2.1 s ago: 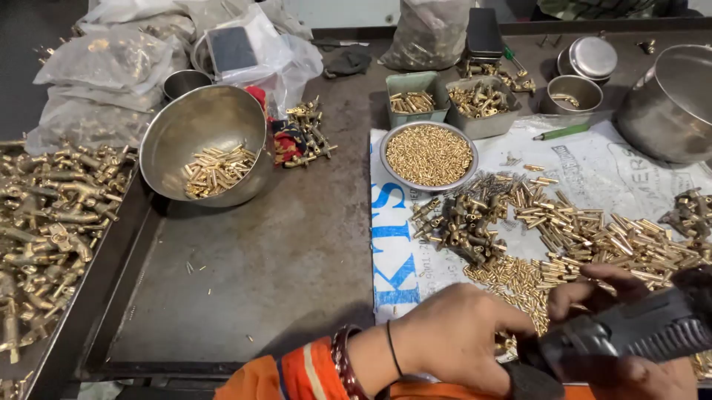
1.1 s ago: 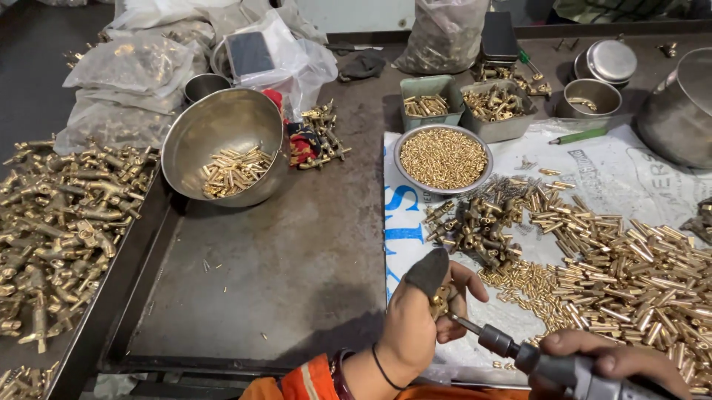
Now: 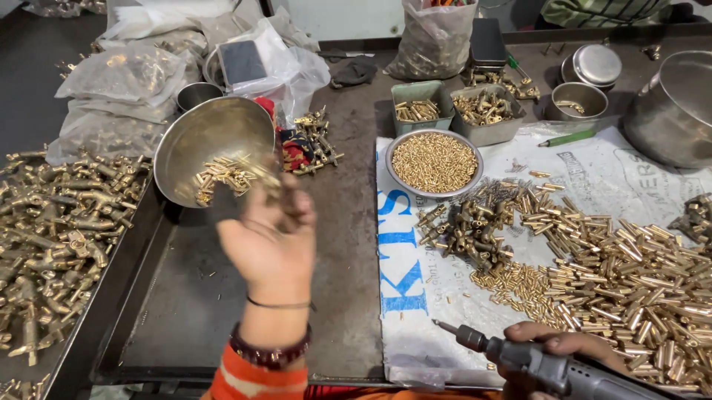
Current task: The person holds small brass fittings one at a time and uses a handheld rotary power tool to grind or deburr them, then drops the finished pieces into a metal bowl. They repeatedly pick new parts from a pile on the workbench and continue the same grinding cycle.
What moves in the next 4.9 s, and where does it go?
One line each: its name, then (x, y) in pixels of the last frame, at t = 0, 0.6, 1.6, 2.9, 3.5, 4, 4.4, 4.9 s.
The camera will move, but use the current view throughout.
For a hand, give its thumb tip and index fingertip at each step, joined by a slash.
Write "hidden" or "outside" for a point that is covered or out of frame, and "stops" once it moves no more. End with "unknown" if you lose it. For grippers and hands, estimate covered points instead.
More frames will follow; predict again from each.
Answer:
gray handheld rotary power tool: (562, 372) (521, 367) (562, 365) (533, 391) (509, 385) (547, 377) (556, 375) (550, 380)
brass valve fitting: hidden (407, 232) (430, 306) (432, 325) (209, 256) stops
brass valve fitting: hidden hidden hidden hidden (437, 246) (416, 296) (425, 301) (437, 309)
left hand: (250, 183)/(298, 167) (385, 236)/(392, 221) (433, 263)/(462, 309) (456, 292)/(472, 330) (427, 254)/(430, 247) (426, 260)/(432, 265) (439, 300)/(441, 307) (446, 271)/(457, 315)
right hand: (568, 381)/(554, 346) (560, 371)/(534, 351) (578, 364)/(564, 339) outside (535, 396)/(510, 385) (584, 388)/(551, 365) (587, 381)/(562, 355) (586, 385)/(560, 360)

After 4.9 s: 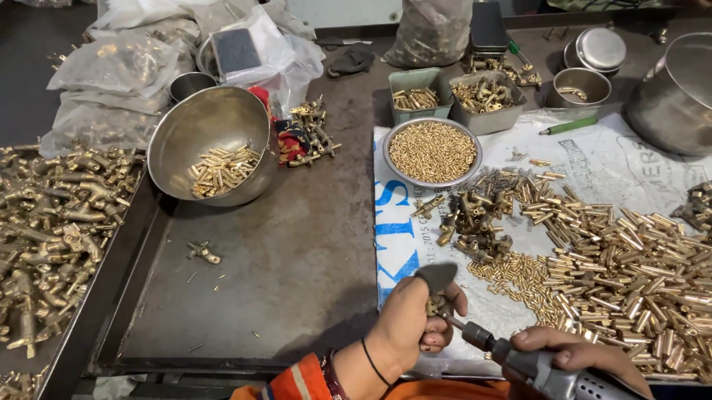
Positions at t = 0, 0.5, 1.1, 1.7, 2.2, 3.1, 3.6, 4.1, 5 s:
gray handheld rotary power tool: (551, 377) (544, 381) (544, 382) (520, 381) (502, 372) (561, 360) (579, 366) (604, 365) (602, 370)
brass valve fitting: (428, 206) (428, 206) (428, 206) (428, 206) (428, 206) (443, 298) (451, 298) (452, 308) (450, 309)
left hand: (445, 267)/(457, 311) (448, 277)/(468, 310) (274, 234)/(264, 220) (199, 261)/(186, 252) (192, 192)/(186, 183) (447, 261)/(447, 281) (450, 259)/(471, 298) (453, 267)/(482, 285) (454, 266)/(486, 295)
right hand: (587, 382)/(561, 357) (586, 388)/(567, 371) (585, 388)/(565, 368) (556, 388)/(529, 368) (543, 379)/(518, 363) (595, 368)/(566, 339) (585, 373)/(574, 338) (585, 381)/(591, 327) (602, 339)/(556, 327)

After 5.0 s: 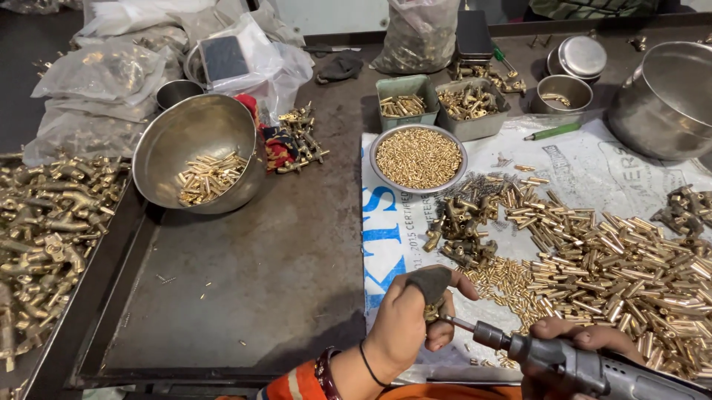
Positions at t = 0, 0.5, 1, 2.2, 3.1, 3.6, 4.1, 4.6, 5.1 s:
gray handheld rotary power tool: (584, 370) (566, 380) (559, 369) (555, 362) (558, 376) (579, 369) (561, 377) (565, 383) (562, 383)
brass valve fitting: (434, 237) (434, 237) (434, 237) (426, 310) (434, 316) (229, 177) hidden hidden hidden
brass valve fitting: hidden hidden hidden (458, 262) (458, 262) (458, 262) (457, 264) (456, 266) (435, 316)
left hand: (436, 270)/(468, 297) (442, 274)/(471, 305) (407, 278)/(424, 275) (441, 273)/(446, 298) (436, 277)/(459, 297) (271, 192)/(304, 166) (448, 273)/(457, 263) (458, 279)/(467, 255) (446, 282)/(455, 313)
right hand: (583, 339)/(539, 328) (602, 381)/(576, 354) (591, 379)/(562, 347) (536, 375)/(556, 329) (589, 382)/(564, 350) (554, 388)/(570, 346) (572, 387)/(563, 353) (570, 397)/(567, 359) (533, 396)/(555, 352)

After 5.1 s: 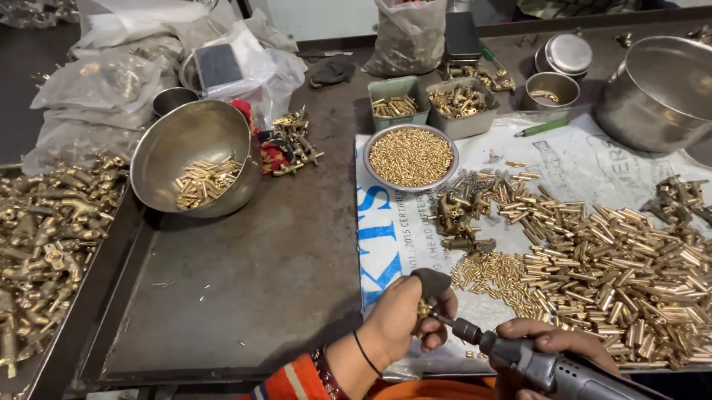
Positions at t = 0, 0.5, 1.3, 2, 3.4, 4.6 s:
gray handheld rotary power tool: (551, 370) (568, 367) (558, 366) (557, 373) (561, 371) (565, 363)
brass valve fitting: (425, 309) (417, 310) (353, 249) hidden hidden hidden
brass valve fitting: (465, 244) (465, 244) (465, 244) (482, 245) (438, 305) (176, 220)
left hand: (436, 276)/(446, 306) (438, 270)/(471, 308) (315, 245)/(361, 223) (458, 248)/(468, 236) (433, 267)/(456, 287) (448, 249)/(458, 236)
right hand: (524, 384)/(543, 340) (559, 380)/(563, 338) (578, 376)/(559, 341) (591, 379)/(561, 354) (564, 384)/(561, 345) (541, 378)/(563, 339)

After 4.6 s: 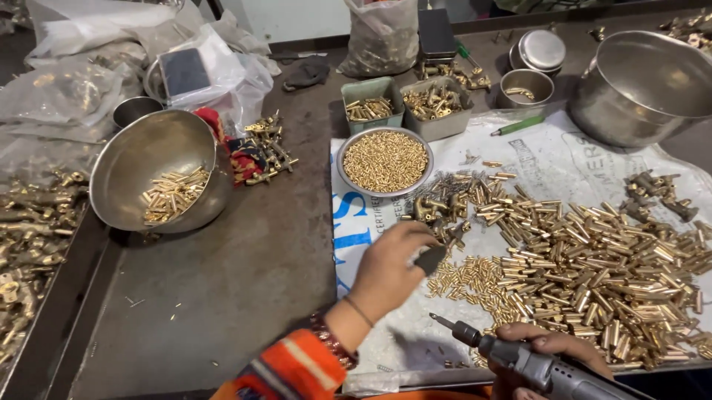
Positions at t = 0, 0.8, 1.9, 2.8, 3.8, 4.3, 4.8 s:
gray handheld rotary power tool: (540, 370) (527, 371) (516, 336) (490, 325) (472, 346) (484, 359) (460, 358)
brass valve fitting: hidden (404, 306) (205, 262) (230, 245) stops
left hand: (422, 258)/(432, 243) (408, 269)/(425, 309) (202, 250)/(226, 242) (174, 239)/(186, 231) outside (405, 240)/(417, 222) (390, 248)/(407, 216)
right hand: (517, 385)/(537, 345) (505, 387)/(523, 341) (534, 316)/(499, 316) (515, 304)/(485, 304) (496, 343)/(472, 325) (509, 356)/(480, 342) (495, 358)/(474, 349)

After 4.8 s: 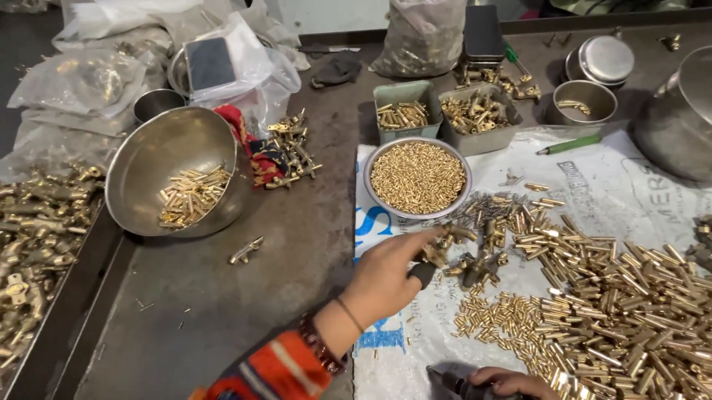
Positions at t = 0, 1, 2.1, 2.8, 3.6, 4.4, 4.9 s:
gray handheld rotary power tool: (481, 392) outside outside outside outside (559, 393) (559, 394)
brass valve fitting: (437, 251) (415, 323) (404, 342) hidden hidden hidden hidden
brass valve fitting: hidden (431, 258) (431, 258) (452, 236) (437, 325) (419, 305) (413, 306)
left hand: (417, 274)/(439, 241) (420, 287)/(439, 326) (402, 305)/(420, 326) (431, 255)/(460, 247) (447, 288)/(463, 314) (420, 263)/(449, 305) (420, 272)/(449, 306)
right hand: (521, 398)/(498, 385) outside/(558, 375) outside/(543, 391) outside/(541, 389) outside/(548, 366) (516, 399)/(534, 350) (528, 399)/(540, 347)

